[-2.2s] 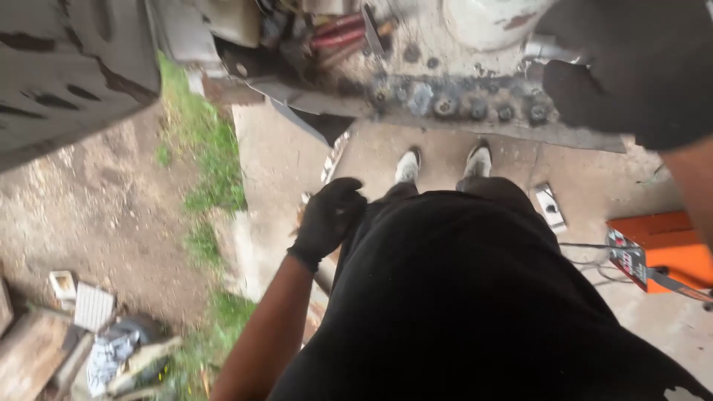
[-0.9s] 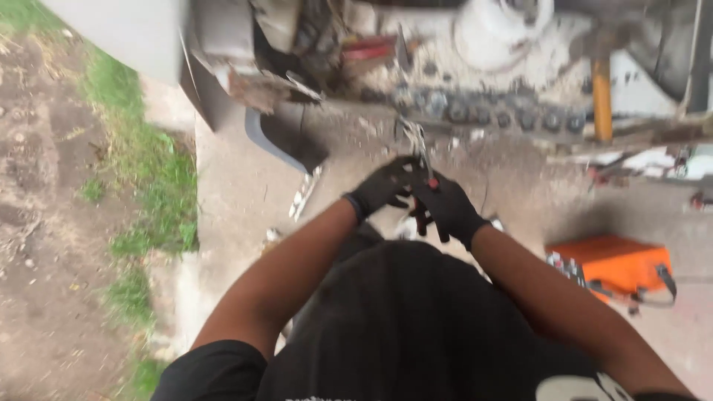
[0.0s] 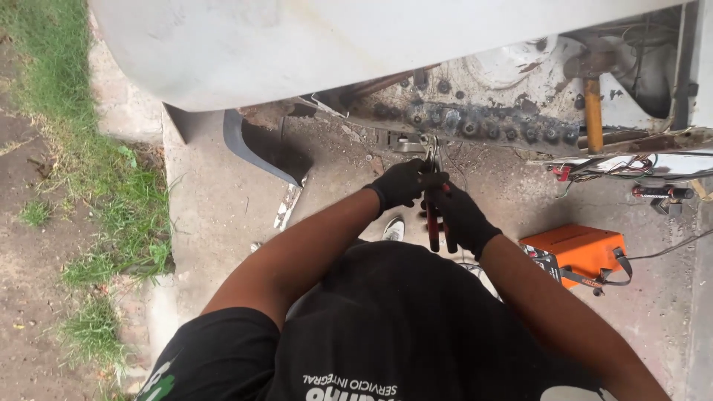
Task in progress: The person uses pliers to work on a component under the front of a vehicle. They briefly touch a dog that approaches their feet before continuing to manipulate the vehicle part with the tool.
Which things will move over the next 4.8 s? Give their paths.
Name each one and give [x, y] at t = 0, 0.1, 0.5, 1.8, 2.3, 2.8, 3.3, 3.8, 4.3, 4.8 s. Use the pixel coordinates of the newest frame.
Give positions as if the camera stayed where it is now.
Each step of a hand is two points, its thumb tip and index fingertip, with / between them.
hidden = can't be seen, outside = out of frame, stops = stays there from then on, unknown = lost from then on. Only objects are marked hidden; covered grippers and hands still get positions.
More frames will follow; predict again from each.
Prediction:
pliers with red-and-black handles: [436, 195] [437, 195] [449, 175] [442, 187] [440, 189] [442, 185] [451, 176] [451, 181] [464, 220] [460, 259]
left hand: [449, 174]/[433, 172] [455, 174]/[436, 174] [449, 141]/[453, 153] [451, 156]/[440, 166] [451, 158]/[446, 165] [451, 153]/[445, 161] [458, 174]/[458, 164] [442, 148]/[443, 156] [411, 145]/[415, 140] [355, 199]/[361, 201]
right hand: [421, 186]/[422, 189] [422, 186]/[420, 190] [435, 155]/[437, 169] [425, 176]/[424, 184] [427, 177]/[423, 189] [430, 186]/[428, 186] [444, 174]/[438, 175] [444, 181]/[431, 179] [460, 246]/[456, 208] [455, 278]/[458, 253]

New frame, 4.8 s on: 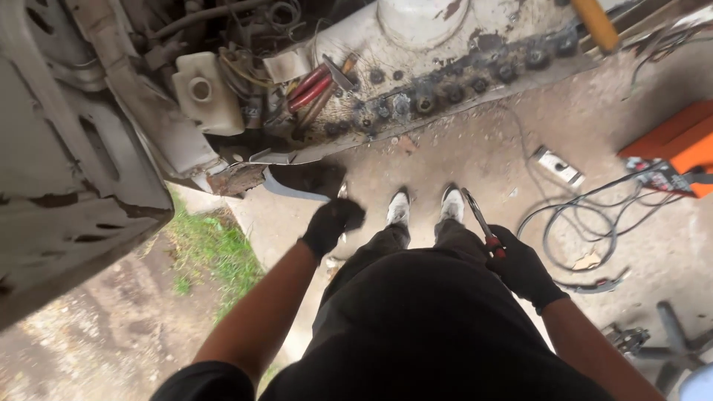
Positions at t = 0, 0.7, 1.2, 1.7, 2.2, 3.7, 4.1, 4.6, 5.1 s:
pliers with red-and-black handles: [488, 236] [434, 189] [450, 190] [420, 188] [427, 198] [416, 188] [415, 161] [421, 198] [428, 191]
left hand: [356, 214]/[363, 212] [342, 284]/[338, 287] [366, 241]/[361, 239] [414, 176]/[416, 168] [426, 170]/[427, 170] [415, 154]/[418, 152] [422, 159]/[416, 134] [413, 167]/[421, 174] [429, 167]/[429, 161]
right hand: [486, 261]/[486, 228] [434, 214]/[432, 176] [434, 211]/[438, 180] [418, 214]/[421, 187] [406, 213]/[421, 186] [411, 213]/[410, 207] [408, 181]/[408, 182] [419, 222]/[420, 225] [431, 229]/[435, 224]

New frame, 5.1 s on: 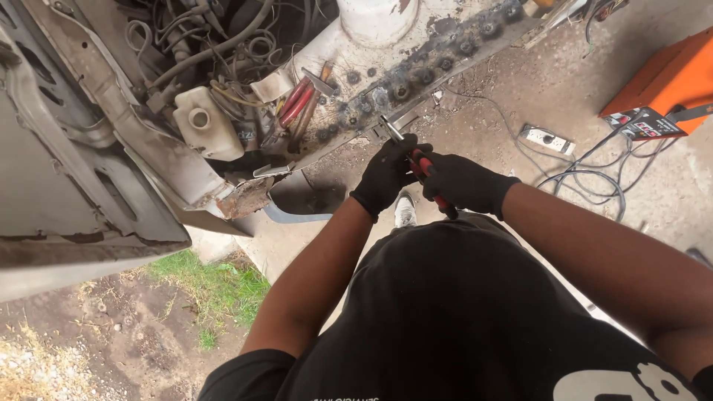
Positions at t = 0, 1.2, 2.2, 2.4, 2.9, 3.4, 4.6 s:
pliers with red-and-black handles: [419, 163] [418, 164] [419, 156] [419, 155] [449, 153] [480, 151] [480, 8]
left hand: [414, 140]/[414, 138] [411, 138]/[419, 138] [420, 135]/[420, 130] [417, 126]/[417, 133] [405, 106]/[403, 128] [464, 130]/[463, 129] [476, 324]/[476, 329]
right hand: [429, 195]/[433, 190] [422, 194]/[419, 177] [420, 187]/[415, 153] [411, 179]/[411, 152] [410, 159]/[415, 163] [497, 186]/[497, 170] [423, 16]/[405, 12]

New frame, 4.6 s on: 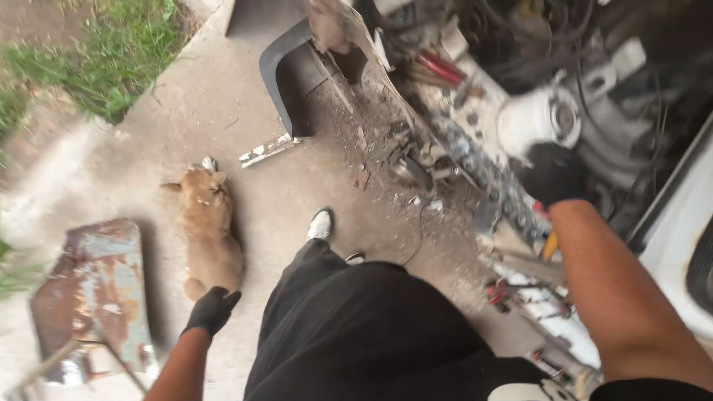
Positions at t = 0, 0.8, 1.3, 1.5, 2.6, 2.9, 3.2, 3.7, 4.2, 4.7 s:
pliers with red-and-black handles: [536, 205] [556, 205] stops
worn red-handled snips: [438, 67] [438, 65] [497, 206] [499, 199] [530, 207] [517, 182] [514, 160] [503, 150] [498, 136] [503, 153]
left hand: [243, 298]/[235, 300] [274, 301]/[266, 305] [495, 184]/[510, 201] [496, 172]/[512, 186] [443, 213]/[440, 214] [441, 208]/[455, 197] [403, 215]/[411, 211] [239, 186]/[242, 187] [207, 192]/[205, 193] [209, 191]/[209, 194]
right hand: [530, 162]/[528, 147] [445, 76]/[460, 82] [509, 227]/[525, 224] [508, 222]/[517, 201] [553, 217]/[562, 200] [536, 193]/[551, 180] [532, 167]/[528, 155] [535, 152]/[522, 141] [539, 116]/[517, 126] [540, 163]/[554, 148]

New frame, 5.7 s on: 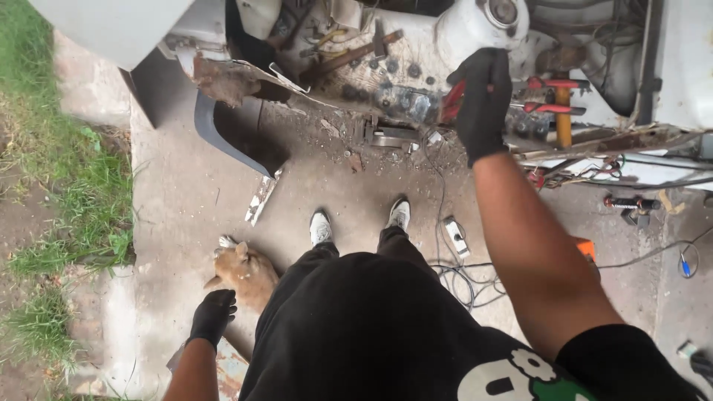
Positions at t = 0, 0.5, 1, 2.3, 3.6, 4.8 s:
worn red-handled snips: [453, 102] [472, 107] [472, 113] [484, 114] [534, 112] [501, 96]
left hand: [235, 290]/[236, 290] [241, 280]/[244, 284] [241, 288]/[245, 292] [240, 285]/[242, 286] [254, 246]/[256, 246] [292, 176]/[283, 180]
right hand: [487, 53]/[469, 67] [518, 94]/[507, 75] [509, 99]/[501, 79] [529, 103]/[522, 82] [571, 113]/[567, 83] [545, 96]/[489, 105]

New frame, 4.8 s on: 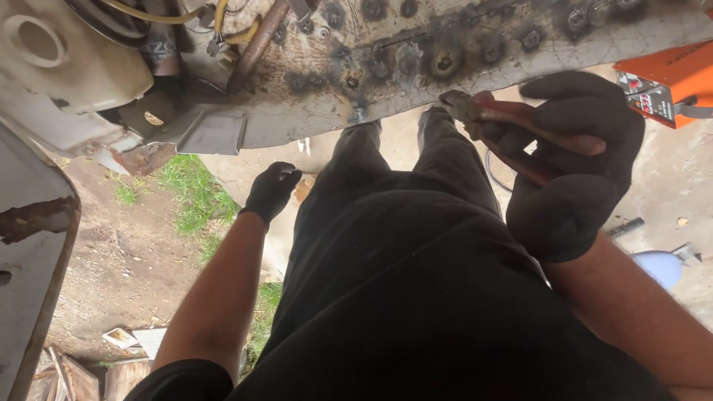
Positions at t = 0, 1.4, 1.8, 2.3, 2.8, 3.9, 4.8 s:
worn red-handled snips: [515, 129] [486, 143] [483, 136] [463, 143] [464, 142] [461, 152] [446, 152]
left hand: [298, 174]/[294, 172] [299, 183]/[295, 180] [295, 190]/[292, 187] [300, 187]/[296, 183] [290, 199]/[287, 195] stops
right hand: [600, 181]/[503, 112] [543, 179]/[500, 143] [546, 173]/[520, 149] [509, 189]/[483, 171] [530, 180]/[505, 126] [515, 219]/[473, 146] [501, 176]/[487, 173]

